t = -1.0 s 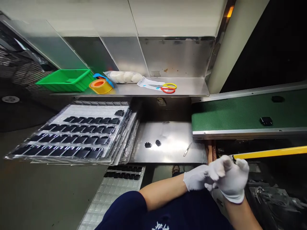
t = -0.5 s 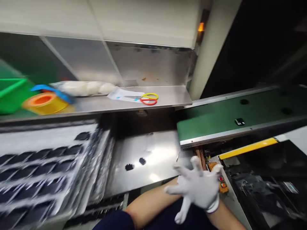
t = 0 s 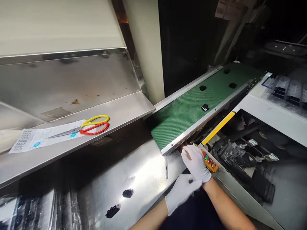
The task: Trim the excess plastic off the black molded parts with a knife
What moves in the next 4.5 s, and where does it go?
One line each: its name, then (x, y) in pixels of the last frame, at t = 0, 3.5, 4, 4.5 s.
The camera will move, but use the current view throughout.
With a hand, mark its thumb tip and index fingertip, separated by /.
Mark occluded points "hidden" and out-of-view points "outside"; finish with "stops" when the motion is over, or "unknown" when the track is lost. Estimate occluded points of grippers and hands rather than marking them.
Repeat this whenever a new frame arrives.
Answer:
slim pale-handled trimming knife: (166, 169) (182, 171) (184, 194) (182, 196)
oblong black molded shell: (205, 107) (160, 213) (175, 222) (176, 223)
left hand: (200, 181)/(197, 189) (177, 219)/(178, 205) outside/(192, 216) outside/(193, 218)
right hand: (185, 151)/(182, 152) (176, 180)/(174, 180) (177, 198)/(186, 190) (173, 209)/(187, 195)

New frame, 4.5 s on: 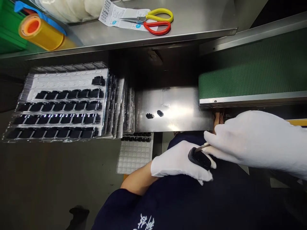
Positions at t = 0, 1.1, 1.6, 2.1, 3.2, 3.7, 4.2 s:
slim pale-handled trimming knife: (205, 146) (204, 148) (212, 145) (221, 142) (198, 125) (195, 120) (191, 115)
oblong black molded shell: (200, 158) (200, 164) (203, 167) (197, 156) (178, 129) (182, 128) (186, 127)
left hand: (215, 186)/(215, 169) (214, 192)/(216, 175) (218, 199)/(216, 178) (214, 178)/(212, 166) (183, 132)/(186, 130) (174, 121)/(174, 125) (191, 117)/(195, 130)

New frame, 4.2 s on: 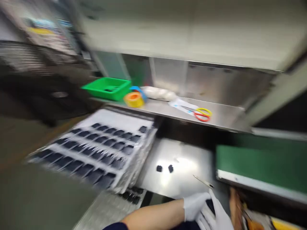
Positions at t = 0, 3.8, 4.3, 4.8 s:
oblong black molded shell: hidden outside (222, 205) (220, 197)
left hand: (217, 193)/(220, 214) (280, 216)/(285, 209) outside/(218, 217) (220, 221)/(220, 211)

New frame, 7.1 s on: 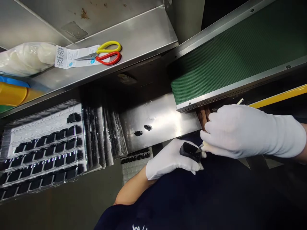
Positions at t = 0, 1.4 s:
slim pale-handled trimming knife: (203, 144) (161, 119)
oblong black molded shell: (191, 151) (139, 151)
left hand: (202, 172)/(207, 159) (142, 158)/(153, 148)
right hand: (203, 142)/(220, 140) (177, 120)/(175, 117)

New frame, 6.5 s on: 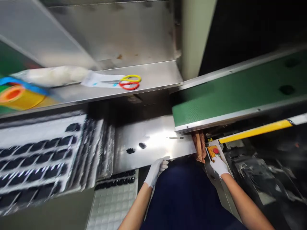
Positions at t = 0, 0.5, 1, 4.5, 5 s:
small black molded part: (131, 151) (131, 151) (131, 151) hidden (172, 144)
right hand: (211, 160)/(212, 161) (190, 155)/(192, 154) (184, 153)/(186, 157) (187, 164)/(192, 168) (184, 166)/(189, 170)

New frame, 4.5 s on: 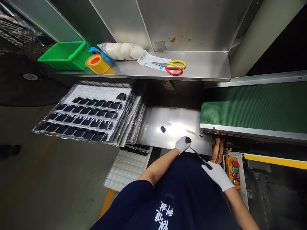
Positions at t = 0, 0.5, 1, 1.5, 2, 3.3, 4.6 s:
small black molded part: (163, 129) (162, 127) (172, 136) (174, 144) hidden (175, 147) (171, 140)
black-handled trimming tool: (204, 161) (201, 161) (190, 156) (190, 157) (194, 158) (197, 164) hidden
right hand: (203, 165)/(207, 171) (199, 166)/(202, 171) (190, 160)/(194, 166) (191, 160)/(195, 166) (196, 162)/(200, 168) (200, 170)/(202, 174) unknown

